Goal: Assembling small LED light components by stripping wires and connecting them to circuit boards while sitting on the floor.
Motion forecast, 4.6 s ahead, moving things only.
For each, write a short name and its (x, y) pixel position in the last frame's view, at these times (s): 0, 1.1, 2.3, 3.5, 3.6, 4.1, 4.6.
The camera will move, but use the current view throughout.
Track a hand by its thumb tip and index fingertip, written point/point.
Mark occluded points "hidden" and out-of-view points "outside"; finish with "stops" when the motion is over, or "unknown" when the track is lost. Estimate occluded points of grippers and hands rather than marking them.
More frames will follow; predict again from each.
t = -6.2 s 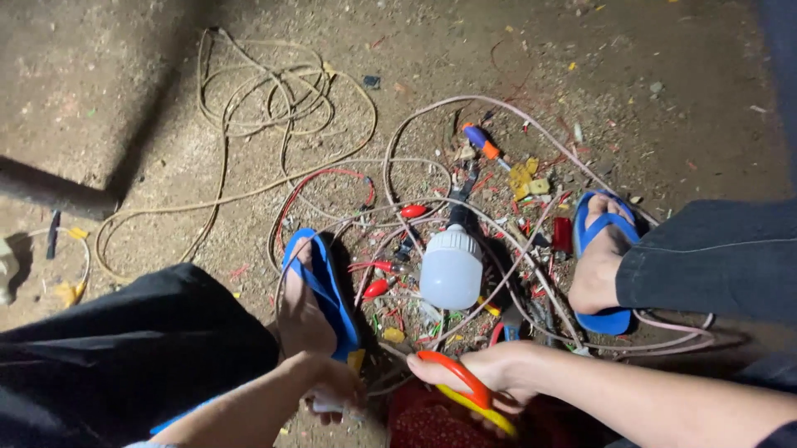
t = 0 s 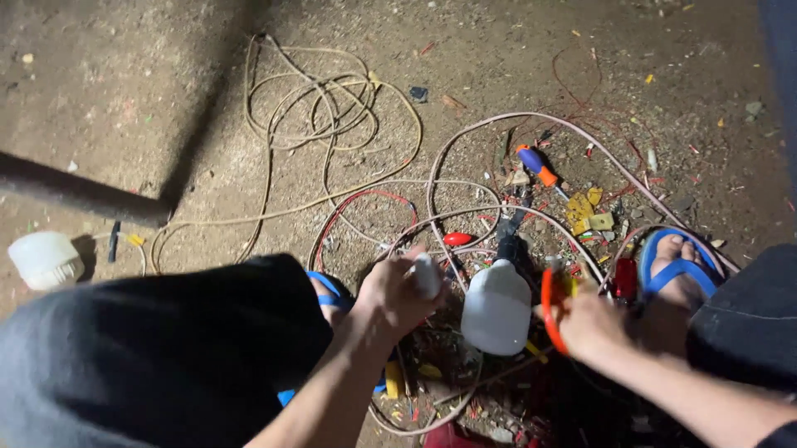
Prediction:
scissors with orange and yellow handles: (560, 305) outside stops
small white inline switch: (426, 275) (491, 206) (540, 229) (502, 251) (496, 250) (427, 257) (413, 264)
left hand: (410, 265)/(415, 250) (478, 211)/(482, 175) (524, 205)/(546, 211) (481, 223)/(509, 224) (477, 222)/(505, 222) (407, 234)/(433, 228) (401, 248)/(408, 238)
right hand: (534, 305)/(565, 317) (510, 223)/(514, 201) (528, 256)/(542, 264) (506, 250)/(504, 265) (501, 253)/(500, 265) (424, 264)/(430, 271) (419, 270)/(427, 275)

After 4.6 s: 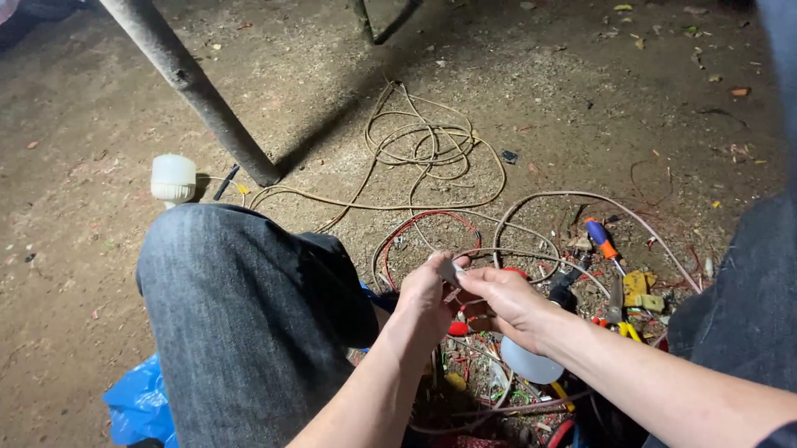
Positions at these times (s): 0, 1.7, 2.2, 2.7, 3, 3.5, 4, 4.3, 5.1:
small white inline switch: (450, 270) (476, 316) (472, 314) (488, 275) (489, 274) (432, 270) (434, 274) (443, 272) (448, 273)
white LED bulb in black socket: (533, 356) (533, 356) (533, 356) (533, 356) (533, 356) (508, 299) (502, 295) (493, 283) (519, 249)
right hand: (457, 271)/(458, 281) (473, 320)/(475, 328) (468, 316)/(470, 325) (484, 292)/(483, 288) (503, 283)/(499, 277) (490, 318)/(504, 309) (488, 292)/(531, 322) (479, 282)/(522, 309) (535, 278)/(539, 254)

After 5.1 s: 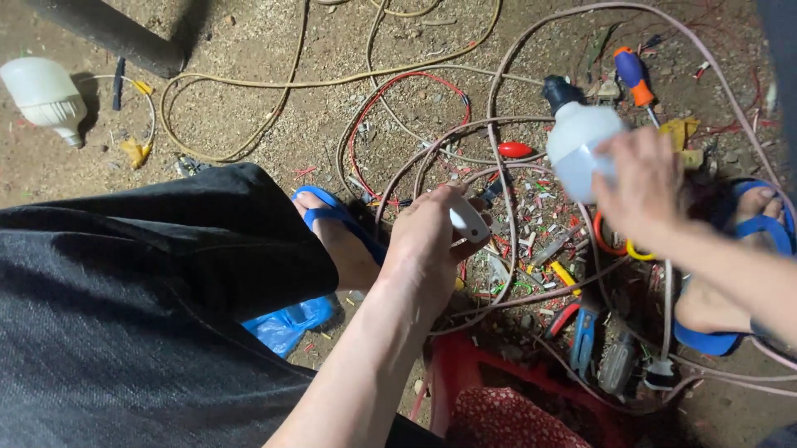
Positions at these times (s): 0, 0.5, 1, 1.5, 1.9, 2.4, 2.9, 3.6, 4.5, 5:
small white inline switch: (468, 220) (473, 223) (473, 227) (477, 214) (463, 163) (462, 159) (466, 165) (475, 185) (468, 190) (472, 191)
white LED bulb in black socket: (585, 147) (602, 137) (650, 144) stops
clear tester screwdriver: (548, 253) (548, 253) (542, 257) (551, 237) (624, 238) outside outside outside outside (592, 428)
left hand: (455, 187)/(468, 188) (459, 183)/(467, 192) (462, 187)/(471, 194) (465, 178)/(471, 184) (443, 153)/(455, 146) (437, 154)/(458, 127) (444, 161)/(463, 132) (469, 173)/(469, 151) (460, 181)/(457, 167) (463, 182)/(464, 166)
right hand: (602, 178)/(612, 140) (556, 182)/(571, 173) (524, 279)/(544, 242) (529, 236)/(542, 236) (603, 162)/(581, 152) (576, 246)/(548, 222) (581, 246)/(553, 230) (588, 264)/(579, 244) (568, 265)/(557, 260) (572, 256)/(566, 255)

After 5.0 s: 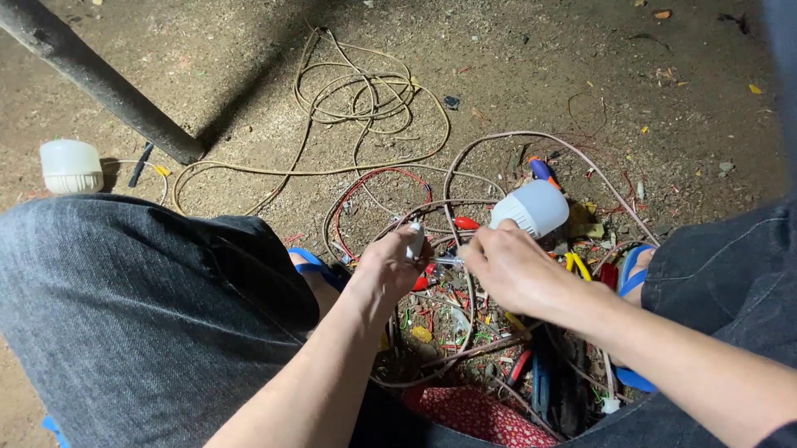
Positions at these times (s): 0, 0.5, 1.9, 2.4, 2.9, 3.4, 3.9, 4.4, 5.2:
small white inline switch: (415, 241) (412, 240) (391, 241) (381, 237) (382, 235) (382, 234) (377, 224) (380, 223) (382, 233)
clear tester screwdriver: (452, 261) (455, 268) (435, 261) (424, 253) (422, 255) (425, 257) (420, 242) (417, 228) (417, 241)
left hand: (408, 232)/(409, 225) (407, 232)/(407, 227) (388, 230)/(382, 236) (379, 223)/(374, 229) (379, 222)/(375, 229) (380, 222)/(376, 229) (366, 213)/(376, 217) (365, 220)/(378, 214) (369, 229)/(380, 229)
right hand: (472, 255)/(471, 261) (471, 274)/(465, 273) (446, 271)/(453, 274) (429, 256)/(433, 251) (439, 247)/(440, 257) (444, 255)/(445, 269) (444, 240)/(442, 251) (430, 215)/(424, 218) (425, 240)/(419, 237)

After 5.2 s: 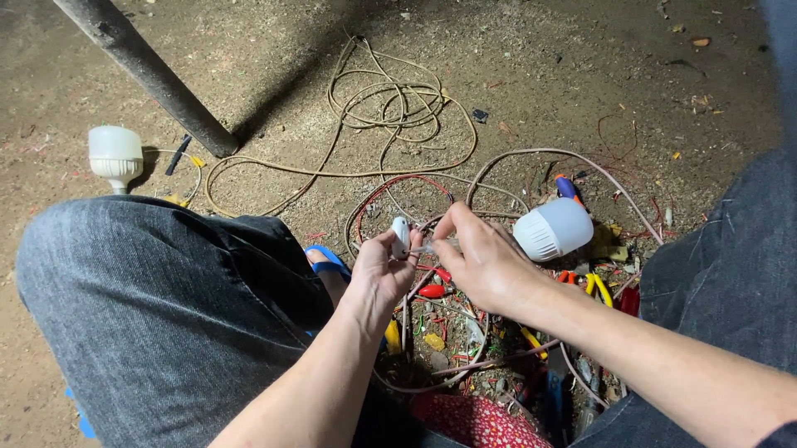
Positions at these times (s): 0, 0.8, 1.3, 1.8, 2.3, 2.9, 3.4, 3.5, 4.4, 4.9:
clear tester screwdriver: (436, 246) (436, 230) (437, 225) (438, 225) (438, 229) (433, 247) (437, 254) (441, 254) (443, 261) (438, 260)
right hand: (444, 245)/(438, 243) (445, 208)/(442, 218) (445, 202)/(445, 214) (447, 201)/(447, 212) (447, 207)/(447, 216) (439, 227)/(435, 236) (447, 237)/(439, 235) (445, 227)/(439, 238) (457, 247)/(446, 248) (454, 254)/(442, 232)

